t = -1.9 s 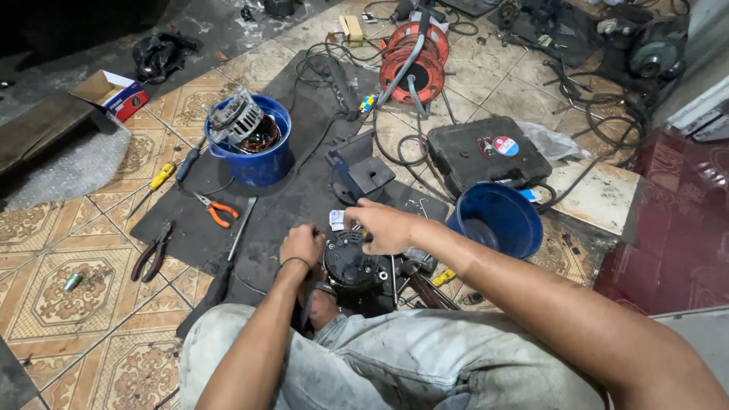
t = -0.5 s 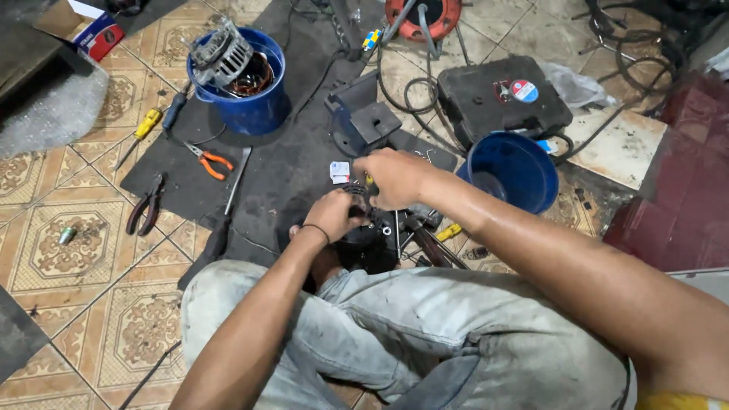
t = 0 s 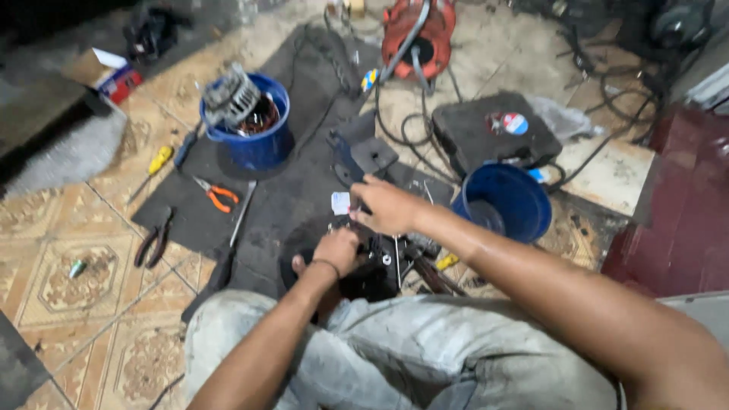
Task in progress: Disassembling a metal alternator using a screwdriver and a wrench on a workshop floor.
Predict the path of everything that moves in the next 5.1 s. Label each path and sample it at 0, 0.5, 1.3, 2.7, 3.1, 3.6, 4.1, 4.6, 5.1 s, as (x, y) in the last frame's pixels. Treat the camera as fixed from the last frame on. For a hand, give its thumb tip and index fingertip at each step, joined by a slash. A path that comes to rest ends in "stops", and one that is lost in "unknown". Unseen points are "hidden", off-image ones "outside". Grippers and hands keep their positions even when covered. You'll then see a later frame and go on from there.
black alternator: (355, 253) (363, 249) (363, 247) (354, 240) (355, 240) (355, 239) (355, 240) (340, 249) (340, 249)
black and yellow screwdriver: (367, 205) (370, 201) (368, 203) (396, 172) (399, 171) (402, 171) (403, 169) (403, 167) (413, 175)
left hand: (361, 259)/(352, 249) (362, 259)/(355, 251) (363, 261)/(351, 247) (357, 243)/(353, 247) (359, 254)/(354, 247) (361, 259)/(357, 247) (364, 248)/(363, 237) (328, 223)/(333, 214) (326, 219)/(333, 213)
right hand: (358, 217)/(352, 201) (366, 210)/(373, 209) (365, 218)/(363, 208) (394, 184)/(393, 173) (398, 183)/(396, 174) (401, 181)/(399, 173) (403, 180)/(397, 170) (405, 180)/(399, 170) (416, 187)/(407, 176)

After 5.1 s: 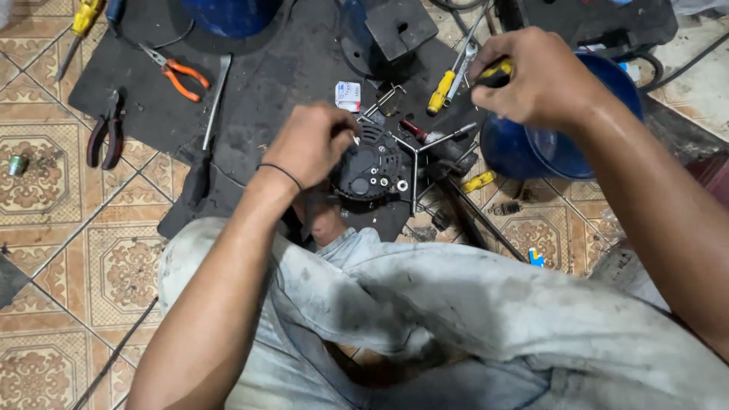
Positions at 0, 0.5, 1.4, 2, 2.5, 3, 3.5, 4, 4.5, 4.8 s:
black and yellow screwdriver: (492, 75) (508, 119) (401, 210) hidden hidden hidden hidden hidden hidden hidden
small silver screw: (355, 140) (350, 112) (361, 54) (356, 59) (360, 64) (364, 66) (364, 67) (367, 70) stops
left hand: (343, 139)/(353, 129) (331, 119)/(343, 107) (351, 65)/(356, 52) (349, 69)/(352, 56) (353, 73)/(356, 62) (356, 72)/(359, 62) (355, 75)/(360, 64) (359, 76)/(362, 64) stops
right hand: (490, 96)/(476, 73) (508, 147)/(496, 116) (400, 183)/(395, 175) (382, 198)/(381, 191) (376, 201)/(374, 194) (375, 203)/(375, 196) (382, 196)/(382, 192) (383, 199)/(371, 189) (384, 203)/(367, 196) (379, 200)/(369, 196)

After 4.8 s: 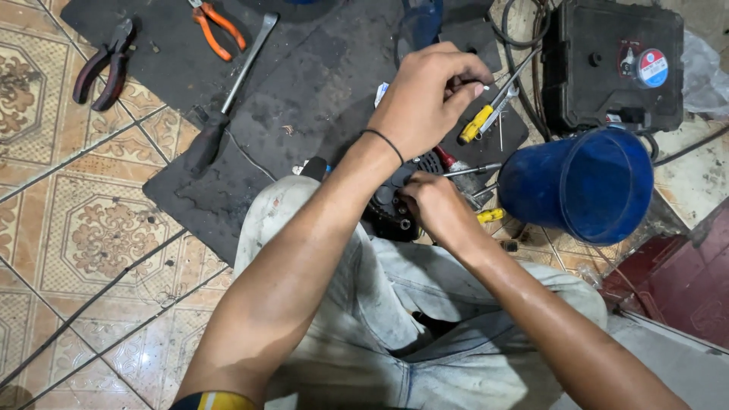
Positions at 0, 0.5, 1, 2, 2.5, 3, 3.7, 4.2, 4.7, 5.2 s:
black alternator: (402, 192) (402, 192) (402, 192) (402, 192) (402, 192) (402, 192) (402, 192) (405, 181) (395, 169) (405, 171)
small silver screw: (485, 88) (492, 89) (489, 83) (477, 194) (480, 197) (487, 200) (495, 207) (517, 202) (539, 200) (548, 200)
left hand: (474, 90)/(486, 81) (479, 90)/(490, 80) (477, 83)/(486, 74) (464, 196)/(473, 182) (469, 198)/(477, 185) (470, 196)/(476, 184) (475, 203)/(476, 187) (390, 177)/(387, 165) (378, 172)/(370, 165) (387, 171)/(377, 156)
right hand: (415, 204)/(404, 196) (416, 201)/(406, 198) (416, 202)/(410, 192) (498, 204)/(499, 192) (500, 208)/(498, 196) (510, 212)/(506, 202) (519, 223)/(524, 217) (524, 203)/(525, 199) (539, 205)/(545, 198) (544, 205)/(552, 198)

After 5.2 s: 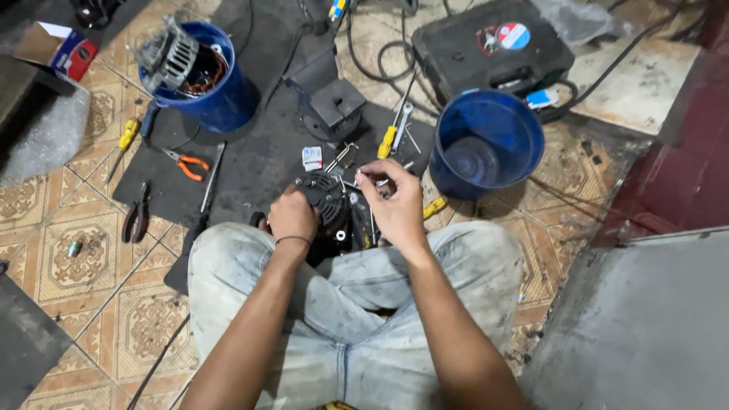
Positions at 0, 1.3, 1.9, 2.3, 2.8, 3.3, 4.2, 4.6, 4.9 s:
black alternator: (322, 205) (295, 202) (215, 218) stops
small silver screw: (359, 174) (347, 177) (330, 182) (331, 178) (339, 180) (337, 179) (332, 183) stops
left hand: (312, 211)/(300, 203) (312, 191)/(304, 189) (322, 182)/(317, 176) (318, 184)/(315, 177) (326, 189)/(322, 180) (324, 184)/(322, 180) (326, 185)/(326, 174) (326, 187)/(327, 177) (326, 191)/(324, 180)
right hand: (359, 178)/(360, 172) (352, 178)/(352, 172) (338, 190)/(337, 182) (345, 184)/(345, 177) (353, 182)/(353, 177) (349, 186)/(347, 176) (337, 188)/(337, 183) (341, 188)/(346, 175) (335, 191)/(335, 185)

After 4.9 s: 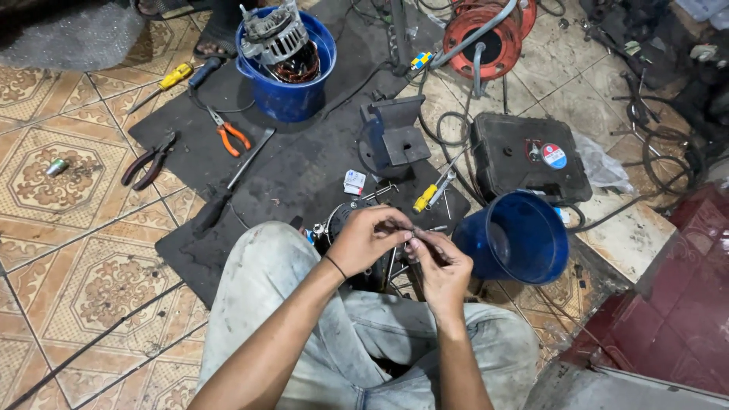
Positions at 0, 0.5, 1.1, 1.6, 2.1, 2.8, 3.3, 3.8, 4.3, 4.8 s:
black alternator: (347, 228) (347, 228) (347, 228) (347, 228) (347, 228) (347, 228) (347, 228) (347, 228) (347, 228) (391, 202)
left hand: (406, 237)/(408, 227) (408, 239)/(407, 231) (402, 234)/(403, 232) (401, 230)/(400, 225) (407, 239)/(406, 231) (400, 205)/(394, 207) (394, 207)/(389, 203) (393, 205)/(390, 201) (380, 208)/(374, 203) (358, 229)/(365, 218)
right hand: (413, 240)/(415, 235) (405, 242)/(413, 236) (404, 243)/(409, 237) (409, 244)/(415, 240) (410, 240)/(413, 232) (511, 238)/(514, 235) (516, 247)/(521, 246) (520, 242)/(531, 240) (436, 226)/(437, 227) (421, 268)/(433, 260)

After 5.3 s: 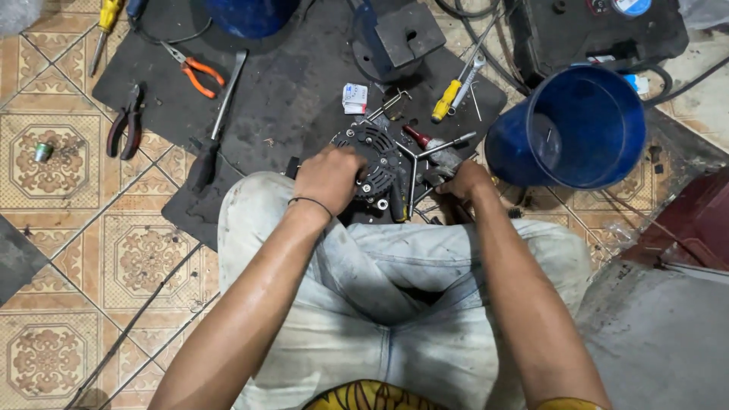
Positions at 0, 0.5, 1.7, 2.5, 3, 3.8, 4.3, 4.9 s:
black alternator: (366, 166) (366, 166) (378, 178) (382, 176) (388, 171) (387, 168) (391, 165) (392, 164)
silver wrench: (467, 83) (467, 83) (467, 83) (481, 78) (425, 171) (382, 216) (379, 210) (367, 207)
left hand: (349, 184)/(358, 176) (357, 186)/(354, 175) (361, 179)/(354, 136) (363, 179)/(354, 138) (369, 179)/(358, 133) (376, 178)/(358, 132) (375, 176)/(357, 132) (365, 212)/(385, 129)
right hand: (440, 191)/(454, 180) (442, 191)/(455, 183) (472, 118)/(477, 115) (490, 98)/(501, 97) (475, 219)/(480, 201) (416, 244)/(407, 250) (421, 240)/(413, 212) (420, 223)/(410, 203)

